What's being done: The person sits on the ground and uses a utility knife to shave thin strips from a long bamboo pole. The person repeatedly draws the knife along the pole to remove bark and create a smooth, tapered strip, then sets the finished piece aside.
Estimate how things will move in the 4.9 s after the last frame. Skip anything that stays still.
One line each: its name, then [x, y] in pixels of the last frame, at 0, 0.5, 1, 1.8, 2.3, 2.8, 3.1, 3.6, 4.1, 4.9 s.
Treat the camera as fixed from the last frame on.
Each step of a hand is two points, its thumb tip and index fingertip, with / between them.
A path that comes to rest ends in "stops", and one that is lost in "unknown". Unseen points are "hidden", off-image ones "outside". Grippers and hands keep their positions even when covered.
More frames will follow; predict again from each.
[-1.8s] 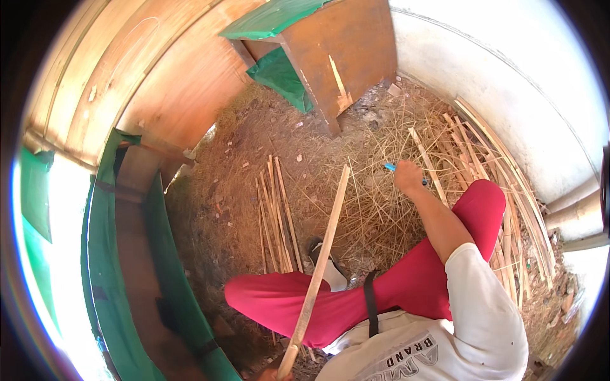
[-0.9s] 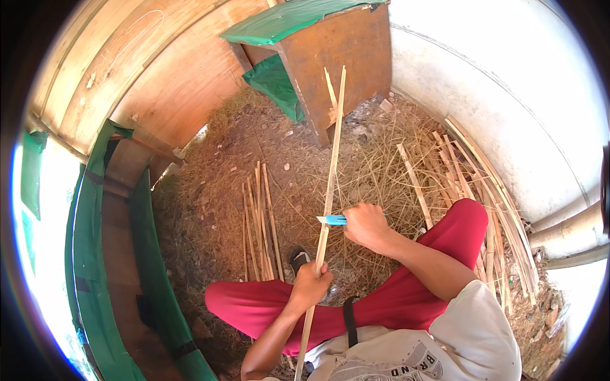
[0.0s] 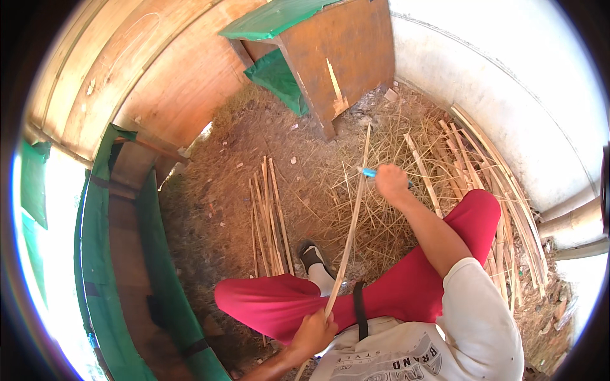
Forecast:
long flat bamboo strip: [335, 291] [325, 334] [276, 263] [285, 179] [295, 166] [298, 174] [301, 177] [314, 172] [317, 170] [319, 166]
blue utility knife: [379, 176] [399, 177] [382, 143] [412, 137] [393, 144] [393, 146] [392, 143] [394, 145] [392, 148] [414, 134]
left hand: [332, 322]/[327, 321] [302, 377]/[295, 378] [269, 318]/[264, 321] [250, 197]/[250, 194] [256, 194]/[255, 188] [260, 195]/[258, 196] [260, 198]/[258, 195] [285, 199]/[274, 189] [284, 195]/[282, 188] [302, 183]/[291, 172]
right hand: [381, 177]/[384, 181] [397, 179]/[400, 180] [366, 148]/[372, 158] [397, 117]/[394, 118] [376, 121]/[376, 126] [376, 124]/[374, 130] [373, 128]/[371, 129] [375, 128]/[375, 129] [371, 127]/[376, 137] [399, 102]/[402, 121]

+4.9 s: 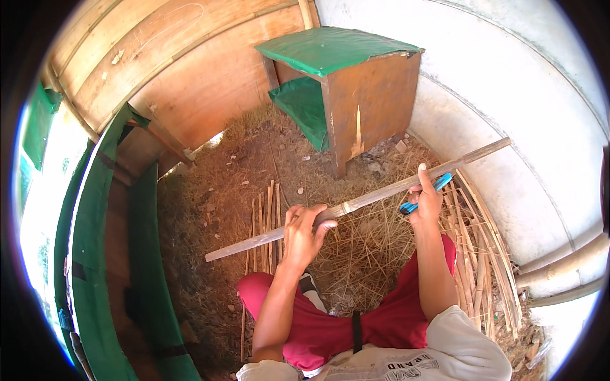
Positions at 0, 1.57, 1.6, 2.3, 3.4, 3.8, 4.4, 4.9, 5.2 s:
long flat bamboo strip: [347, 207] [324, 189] [324, 188] [332, 191] [363, 197] [373, 192] [370, 190] [358, 191] [351, 191]
blue utility knife: [428, 192] [405, 187] [406, 187] [415, 192] [439, 197] [443, 197] [437, 195] [428, 195] [424, 195]
left hand: [329, 219]/[322, 208] [308, 203]/[298, 189] [308, 202]/[299, 189] [315, 204]/[306, 191] [338, 214]/[330, 199] [317, 214]/[307, 200] [293, 218]/[282, 206] [284, 221]/[274, 210] [278, 223]/[271, 213]
right hand: [422, 164]/[420, 180] [401, 164]/[395, 174] [401, 164]/[395, 174] [410, 168]/[405, 177] [441, 172]/[430, 173] [450, 173]/[440, 173] [444, 168]/[433, 169] [429, 168]/[424, 177] [421, 171]/[416, 176]

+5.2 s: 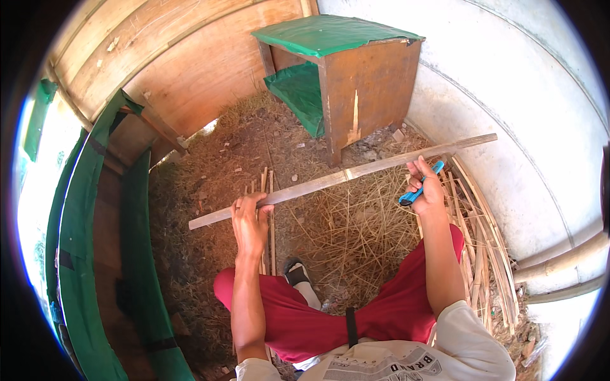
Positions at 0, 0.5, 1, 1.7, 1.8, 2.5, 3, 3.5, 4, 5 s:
long flat bamboo strip: [347, 174] [343, 170] [348, 184] [349, 189] [349, 190] [350, 186] [347, 185] [349, 184] [333, 193] [324, 219]
blue utility knife: [424, 182] [409, 173] [383, 185] [383, 189] [383, 190] [385, 185] [384, 187] [379, 189] [362, 200] [349, 218]
left hand: [269, 207]/[262, 197] [263, 204]/[262, 194] [271, 204]/[269, 196] [273, 210]/[269, 201] [273, 211]/[269, 201] [273, 207]/[269, 196] [271, 207]/[266, 197] [270, 209]/[266, 197] [296, 216]/[289, 194] [313, 234]/[320, 248]
right hand: [421, 156]/[416, 162] [391, 174]/[399, 159] [374, 191]/[379, 176] [376, 193]/[379, 183] [375, 193]/[379, 183] [376, 187]/[379, 177] [379, 187]/[376, 176] [376, 188]/[373, 176] [363, 199]/[357, 184] [348, 215]/[355, 219]

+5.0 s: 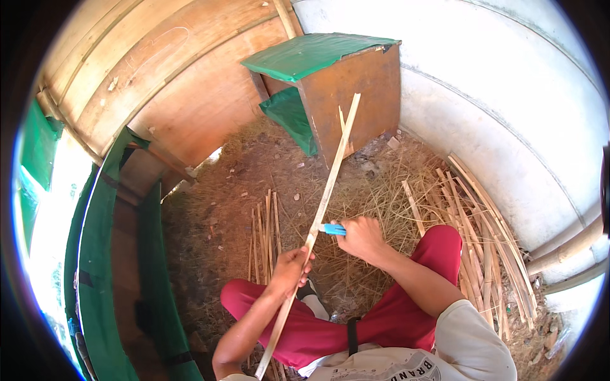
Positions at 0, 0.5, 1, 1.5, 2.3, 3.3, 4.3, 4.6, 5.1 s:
long flat bamboo strip: [314, 233] [323, 255] [329, 267] [325, 272] [309, 319] [325, 263] [323, 275] [317, 300] [307, 318]
blue utility knife: [340, 231] [352, 229] [354, 251] [359, 225] [385, 216] [349, 252] [349, 240] [365, 221] [366, 221]
left hand: [305, 247]/[313, 260] [312, 268]/[318, 282] [325, 271]/[328, 281] [318, 286]/[322, 299] [286, 347]/[290, 359] [318, 270]/[324, 281] [317, 286]/[321, 298] [307, 316]/[309, 328] [294, 337]/[296, 348]
right hand: [338, 227]/[346, 231] [357, 233]/[362, 236] [359, 251]/[364, 252] [365, 226]/[368, 228] [387, 216]/[389, 219] [342, 254]/[347, 253] [342, 241]/[352, 239] [356, 219]/[367, 222] [355, 222]/[366, 227]

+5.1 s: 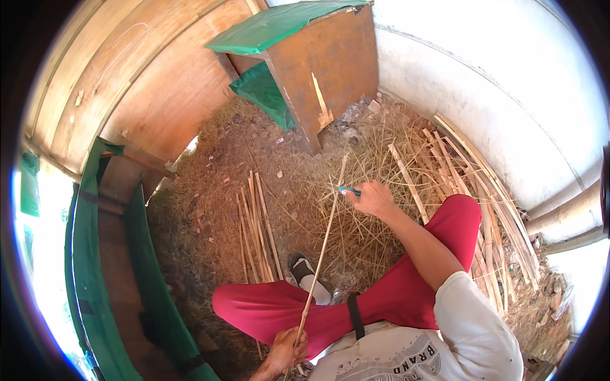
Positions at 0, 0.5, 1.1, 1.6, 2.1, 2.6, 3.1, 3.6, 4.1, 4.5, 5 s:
long flat bamboo strip: [308, 305] [298, 327] [295, 336] [295, 322] [318, 257] [322, 248] [320, 236] [313, 244] [330, 269] [315, 287] [304, 323]
blue utility knife: [355, 191] [363, 188] [364, 195] [359, 178] [348, 199] [352, 194] [345, 229] [339, 230] [362, 186] [363, 182] [367, 180]
left hand: [298, 327]/[302, 339] [289, 348]/[292, 359] [282, 357]/[287, 369] [282, 345]/[288, 357] [311, 271]/[321, 282] [320, 262]/[330, 268] [315, 252]/[325, 258] [313, 260]/[319, 271] [322, 284]/[327, 295] [308, 310]/[313, 321] [288, 346]/[296, 351]
right hand: [343, 195]/[355, 198] [355, 188]/[369, 195] [357, 195]/[371, 199] [353, 177]/[364, 189] [340, 199]/[352, 205] [343, 195]/[355, 201] [338, 231]/[350, 230] [333, 234]/[342, 228] [349, 197]/[358, 199] [356, 181]/[362, 183] [359, 179]/[368, 182]

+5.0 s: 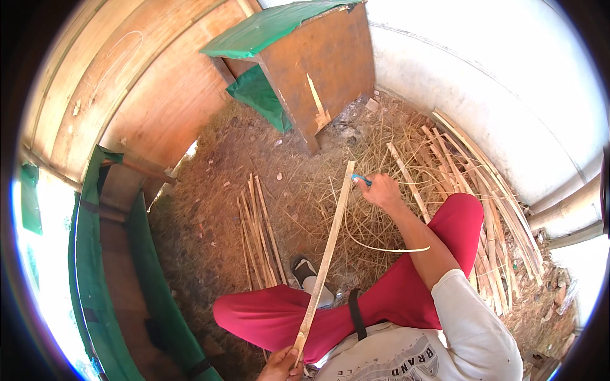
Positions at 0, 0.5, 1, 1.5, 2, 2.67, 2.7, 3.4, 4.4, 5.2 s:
long flat bamboo strip: [306, 326] [294, 332] [296, 338] [303, 319] [279, 273] [315, 252] [315, 252] [310, 260] [313, 318] [288, 345]
blue utility knife: [366, 181] [361, 185] [363, 187] [372, 201] [361, 197] [330, 240] [330, 240] [326, 236] [360, 186] [374, 190]
left hand: [290, 349]/[298, 354] [269, 362]/[279, 364] [280, 369]/[284, 365] [297, 352]/[303, 351] [279, 304]/[273, 293] [314, 274]/[321, 277] [315, 274]/[321, 277] [311, 282]/[316, 288] [301, 352]/[304, 354] [282, 374]/[286, 375]
right hand: [357, 181]/[367, 183] [356, 185]/[366, 189] [362, 185]/[375, 192] [366, 206]/[376, 207] [356, 202]/[372, 206] [325, 246]/[339, 243] [326, 246]/[339, 242] [321, 243]/[331, 237] [353, 188]/[362, 192] [366, 188]/[378, 193]

